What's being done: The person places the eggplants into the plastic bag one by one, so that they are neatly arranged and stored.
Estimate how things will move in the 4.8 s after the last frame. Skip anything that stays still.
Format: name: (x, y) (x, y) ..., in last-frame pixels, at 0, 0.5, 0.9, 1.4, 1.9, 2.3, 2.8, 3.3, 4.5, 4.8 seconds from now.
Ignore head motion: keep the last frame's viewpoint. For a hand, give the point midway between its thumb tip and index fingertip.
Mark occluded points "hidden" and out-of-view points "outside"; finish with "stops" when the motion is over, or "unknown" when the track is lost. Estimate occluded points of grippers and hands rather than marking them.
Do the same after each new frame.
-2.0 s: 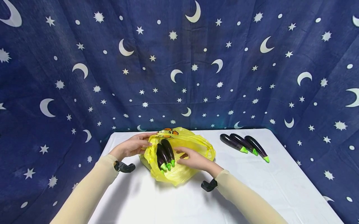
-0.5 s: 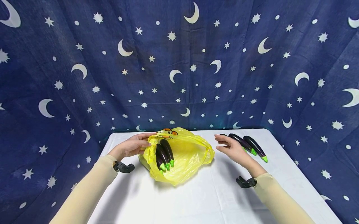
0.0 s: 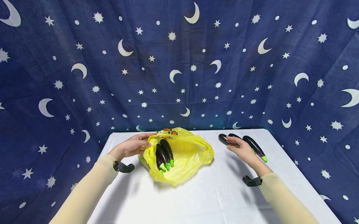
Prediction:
dark purple eggplant with green stem: (255, 147) (255, 147) (255, 147) (255, 147) (255, 147) (255, 147) (255, 147) (252, 145) (260, 155) (260, 155)
right hand: (228, 142) (241, 145) (252, 145) (255, 144) (259, 145) (262, 146) (262, 146) (264, 150) (268, 157) (267, 156)

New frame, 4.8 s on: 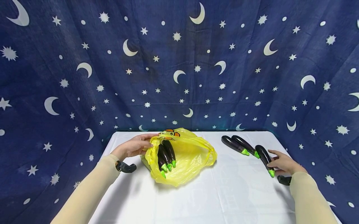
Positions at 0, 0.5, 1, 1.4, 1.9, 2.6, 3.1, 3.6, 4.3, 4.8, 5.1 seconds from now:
dark purple eggplant with green stem: (265, 159) (265, 159) (264, 159) (264, 158) (264, 158) (266, 151) (255, 146) (242, 144) (225, 147) (210, 152) (205, 154)
right hand: (271, 159) (271, 159) (270, 159) (269, 159) (269, 158) (272, 153) (260, 147) (247, 145) (230, 148) (215, 152) (210, 154)

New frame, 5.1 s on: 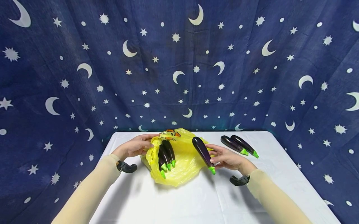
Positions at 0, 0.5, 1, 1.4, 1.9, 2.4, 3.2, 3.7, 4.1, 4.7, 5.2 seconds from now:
dark purple eggplant with green stem: (204, 153) (196, 156) (190, 158) (183, 157) (179, 153) (177, 151) stops
right hand: (209, 154) (201, 157) (194, 158) (187, 157) (182, 153) (179, 150) (179, 149) (178, 148) (178, 148) (178, 149) (180, 152)

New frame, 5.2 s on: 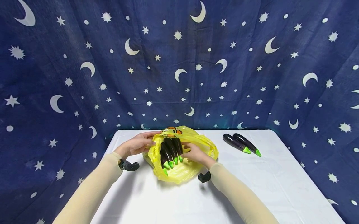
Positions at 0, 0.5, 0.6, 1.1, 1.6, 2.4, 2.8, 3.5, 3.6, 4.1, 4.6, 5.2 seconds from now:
dark purple eggplant with green stem: (247, 143) (247, 143) (247, 143) (247, 143) (247, 143) (247, 143) (247, 143) (247, 143) (244, 140) (244, 141) (253, 146) (256, 152)
right hand: (182, 150) (188, 156) (190, 157) (212, 150) (230, 146) (251, 145) (255, 145) (253, 143) (253, 143) (252, 144) (259, 148) (262, 151)

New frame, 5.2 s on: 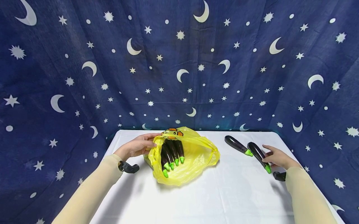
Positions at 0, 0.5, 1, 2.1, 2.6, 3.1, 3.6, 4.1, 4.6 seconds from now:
dark purple eggplant with green stem: (259, 156) (259, 154) (259, 154) (258, 150) (251, 147) (242, 143) (232, 143) (222, 147) (215, 151)
right hand: (266, 154) (263, 154) (264, 154) (263, 151) (256, 147) (248, 142) (237, 143) (227, 146) (219, 151)

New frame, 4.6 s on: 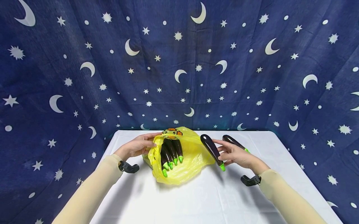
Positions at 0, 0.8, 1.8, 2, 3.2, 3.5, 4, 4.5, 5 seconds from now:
dark purple eggplant with green stem: (213, 150) (196, 161) (184, 150) (185, 149) (184, 145) stops
right hand: (217, 150) (199, 160) (185, 148) (186, 147) (187, 144) (187, 145) (188, 145) (188, 147) (192, 150)

